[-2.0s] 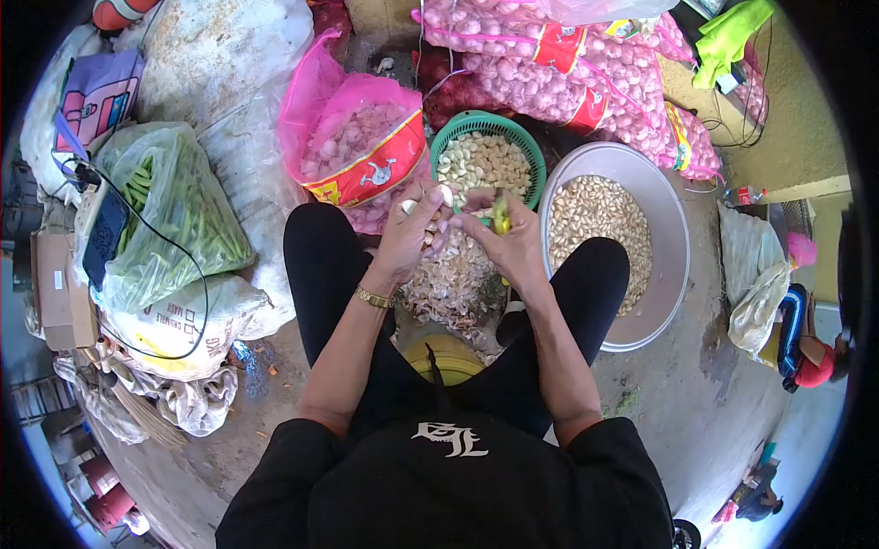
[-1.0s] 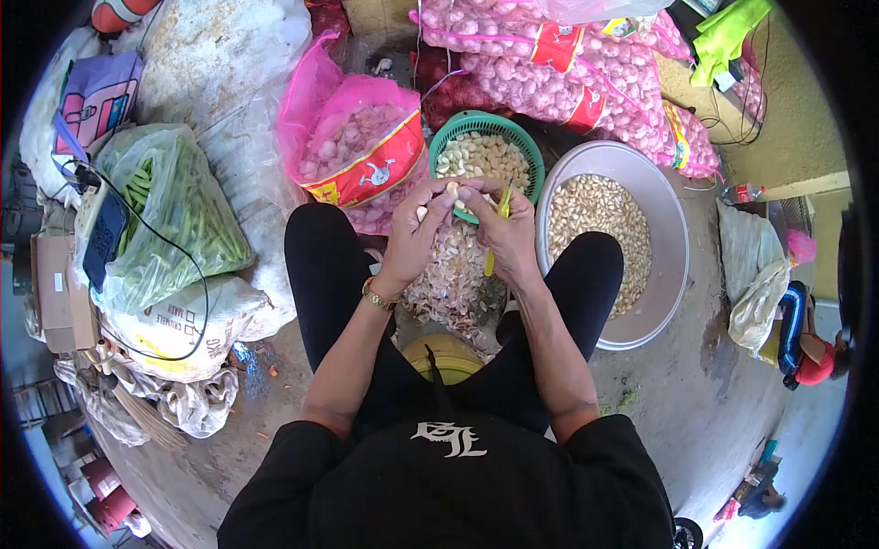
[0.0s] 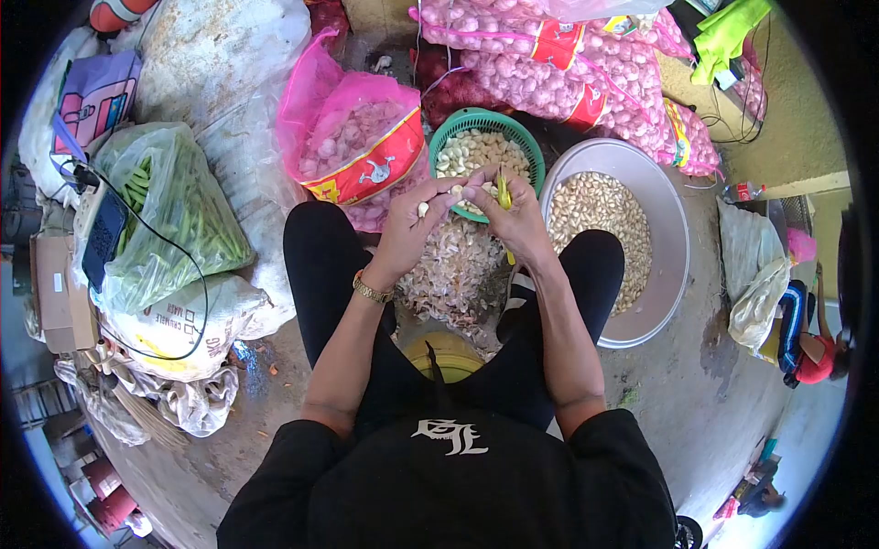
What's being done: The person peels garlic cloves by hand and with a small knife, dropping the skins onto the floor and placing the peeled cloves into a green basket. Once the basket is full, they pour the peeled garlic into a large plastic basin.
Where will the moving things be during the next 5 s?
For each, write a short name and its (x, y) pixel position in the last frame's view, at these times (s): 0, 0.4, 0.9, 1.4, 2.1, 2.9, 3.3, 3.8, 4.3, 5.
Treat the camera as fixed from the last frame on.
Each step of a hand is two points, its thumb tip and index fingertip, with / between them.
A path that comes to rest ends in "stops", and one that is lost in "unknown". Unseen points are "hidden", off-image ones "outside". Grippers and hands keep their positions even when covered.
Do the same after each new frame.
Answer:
small yellow-handled knife: (504, 203) (500, 203) (508, 220) (499, 221) (490, 185) (495, 216) (493, 213) (490, 191) (488, 189) (488, 214)
garlic clove: (456, 192) (455, 186) (470, 149) hidden hidden hidden hidden hidden hidden hidden
garlic clove: hidden hidden hidden hidden (438, 177) (456, 164) (453, 163) (457, 167) (448, 167) (429, 158)
handful of unpeeled garlic cloves: (423, 210) (423, 204) (452, 180) (441, 172) (418, 207) (428, 179) (430, 186) (442, 203) (430, 201) (411, 193)
left hand: (454, 198)/(461, 177) (457, 192)/(459, 190) (461, 147)/(470, 144) (465, 169)/(465, 175) (440, 180)/(440, 188) (454, 172)/(450, 168) (446, 173)/(448, 168) (449, 166)/(460, 160) (429, 157)/(438, 160) (415, 154)/(427, 151)
right hand: (467, 189)/(469, 187) (465, 190)/(470, 190) (480, 224)/(486, 225) (461, 235)/(471, 227) (449, 172)/(448, 174) (472, 156)/(467, 184) (464, 158)/(460, 187) (463, 161)/(466, 178) (459, 180)/(460, 183) (463, 214)/(474, 205)

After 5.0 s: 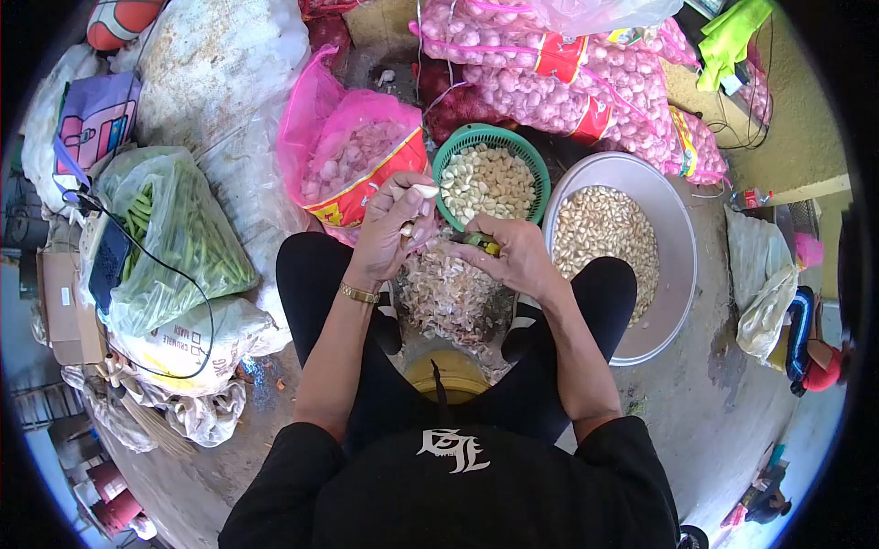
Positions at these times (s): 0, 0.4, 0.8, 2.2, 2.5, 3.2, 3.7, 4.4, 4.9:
small yellow-handled knife: (488, 246) (477, 241) (489, 227) (489, 197) (487, 200) (487, 196) (487, 200) stops
garlic clove: (426, 191) (426, 200) (429, 204) (442, 187) (442, 186) (438, 183) (439, 180) (445, 190) (445, 190)
handful of unpeeled garlic cloves: (408, 228) (399, 230) (400, 226) (418, 205) (419, 205) (415, 199) stops
left hand: (411, 188)/(424, 183) (415, 201)/(427, 189) (422, 207)/(433, 193) (436, 198)/(445, 179) (439, 197)/(445, 179) (439, 192)/(446, 176) (431, 184)/(439, 174) (436, 191)/(443, 184) (435, 191)/(445, 184)
right hand: (462, 246)/(474, 236) (452, 245)/(461, 236) (451, 227)/(448, 204) (455, 190)/(452, 191) (455, 190)/(453, 187) (453, 185)/(453, 189) (454, 185)/(453, 186) (455, 196)/(466, 182) (455, 200)/(468, 198)

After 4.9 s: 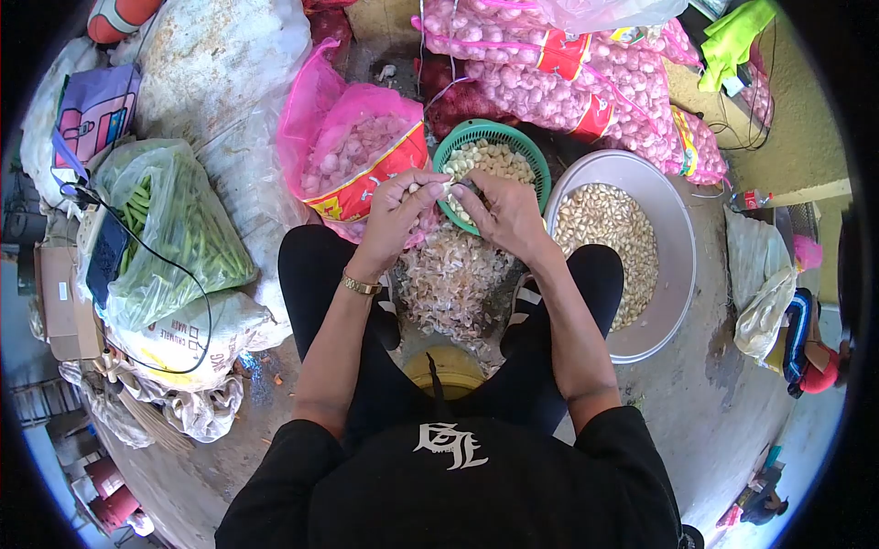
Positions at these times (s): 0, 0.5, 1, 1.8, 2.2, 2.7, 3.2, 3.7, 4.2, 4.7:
small yellow-handled knife: (489, 200) (495, 199) (497, 196) (497, 205) (497, 207) (489, 224) (481, 218) (485, 201) (486, 195) (486, 191)
garlic clove: (448, 184) (445, 176) (449, 182) (451, 184) (448, 193) (427, 175) (422, 174) (438, 181) (447, 183) (451, 180)
handful of unpeeled garlic cloves: (413, 196) (414, 199) (417, 201) (421, 220) (414, 224) (403, 212) (398, 212) (411, 212) (415, 202) (420, 202)
left hand: (437, 185)/(448, 179) (431, 176)/(443, 166) (438, 183)/(450, 175) (435, 181)/(449, 178) (440, 191)/(451, 195) (416, 171)/(432, 168) (408, 170)/(425, 166) (426, 176)/(435, 171) (435, 180)/(441, 174) (442, 184)/(451, 174)
right hand: (457, 194)/(470, 192) (458, 201)/(469, 193) (461, 192)/(475, 181) (455, 200)/(470, 194) (452, 208)/(461, 193) (461, 233)/(466, 216) (451, 218)/(455, 200) (452, 198)/(455, 190) (456, 191)/(452, 192) (463, 189)/(467, 189)

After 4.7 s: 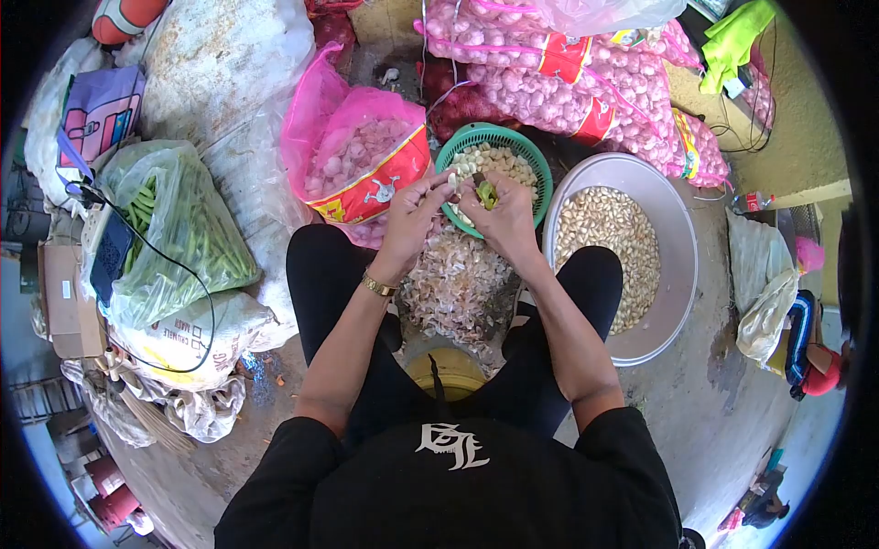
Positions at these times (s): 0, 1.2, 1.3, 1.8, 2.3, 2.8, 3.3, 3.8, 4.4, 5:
small yellow-handled knife: (486, 194) (497, 193) (497, 193) (518, 184) (490, 199) (498, 194) (499, 223) (499, 224) (496, 218) (490, 213)
handful of unpeeled garlic cloves: (422, 205) (422, 221) (425, 224) (429, 206) (431, 222) (424, 219) (422, 220) (424, 223) (430, 229) (428, 228)
left hand: (444, 187)/(452, 177) (446, 190)/(453, 187) (448, 189)/(454, 187) (421, 166)/(452, 180) (445, 178)/(466, 187) (438, 183)/(447, 181) (441, 188)/(448, 183) stops
right hand: (463, 191)/(468, 191) (464, 184)/(464, 186) (465, 184)/(463, 186) (497, 170)/(504, 158) (454, 200)/(455, 190) (460, 183)/(466, 187) (469, 178)/(469, 199) (465, 183)/(460, 204) (462, 186)/(468, 192) (455, 199)/(465, 202)

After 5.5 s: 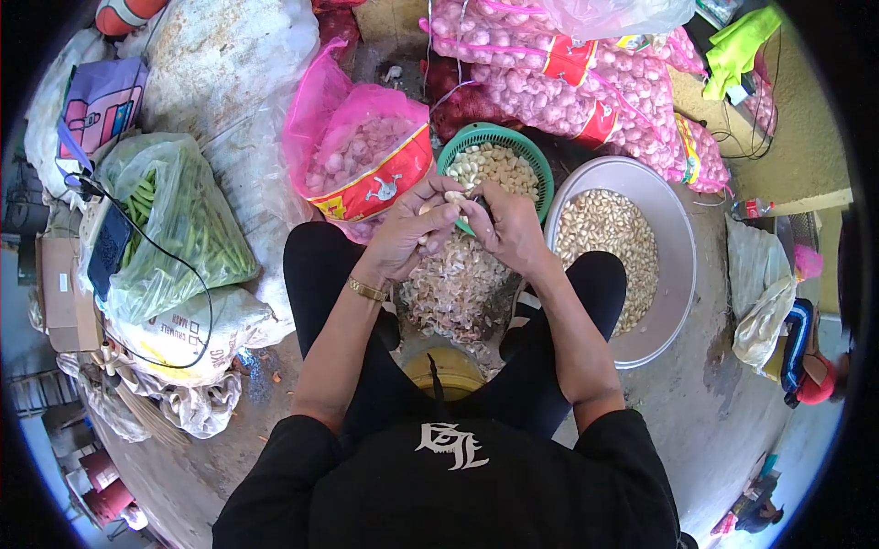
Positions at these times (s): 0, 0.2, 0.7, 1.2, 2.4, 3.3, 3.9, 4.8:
small yellow-handled knife: (494, 214) (495, 214) (494, 237) (491, 239) (503, 216) (501, 214) (504, 216) (493, 214)
garlic clove: (455, 198) (453, 199) (413, 181) (419, 181) (449, 198) (441, 176) (439, 178) (455, 185)
handful of unpeeled garlic cloves: (424, 231) (427, 230) (393, 216) (391, 217) (411, 209) (406, 200) (402, 200) (414, 205)
left hand: (449, 200)/(455, 192) (453, 203)/(454, 194) (408, 181)/(404, 175) (413, 189)/(415, 170) (449, 209)/(451, 189) (439, 183)/(439, 172) (435, 183)/(437, 167) (445, 193)/(452, 179)
right hand: (461, 208)/(478, 203) (460, 211)/(475, 204) (467, 239)/(477, 232) (452, 243)/(464, 223) (463, 204)/(459, 184) (461, 199)/(461, 193) (469, 200)/(465, 187) (467, 194)/(468, 186)

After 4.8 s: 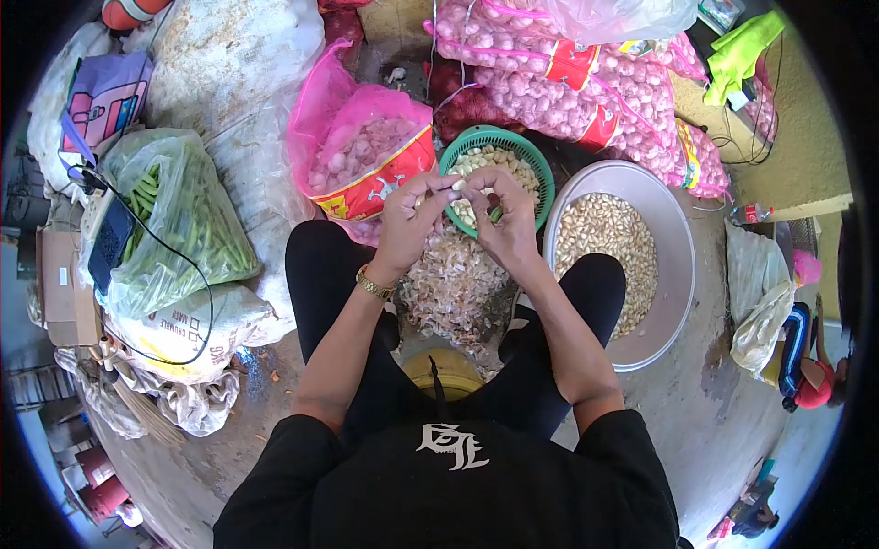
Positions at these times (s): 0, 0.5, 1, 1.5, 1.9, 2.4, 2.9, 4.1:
small yellow-handled knife: (496, 214) (502, 210) (503, 228) (531, 226) (511, 242) (523, 263) (493, 218) (513, 223)
garlic clove: (459, 185) (461, 189) (449, 175) (486, 191) (473, 172) hidden hidden hidden
handful of unpeeled garlic cloves: (418, 205) (423, 217) (420, 216) (446, 222) (441, 212) (481, 183) (455, 201) (438, 213)
left hand: (448, 194)/(455, 180) (453, 194)/(460, 185) (438, 173)/(447, 168) (472, 189)/(485, 183) (461, 171)/(467, 167) (479, 145)/(494, 148) (457, 165)/(476, 172) (445, 171)/(460, 175)
right hand: (471, 195)/(471, 186) (470, 189)/(479, 191) (477, 214)/(479, 202) (491, 211)/(500, 194) (481, 234)/(484, 225) (495, 275)/(494, 256) (466, 212)/(470, 194) (491, 189)/(488, 191)

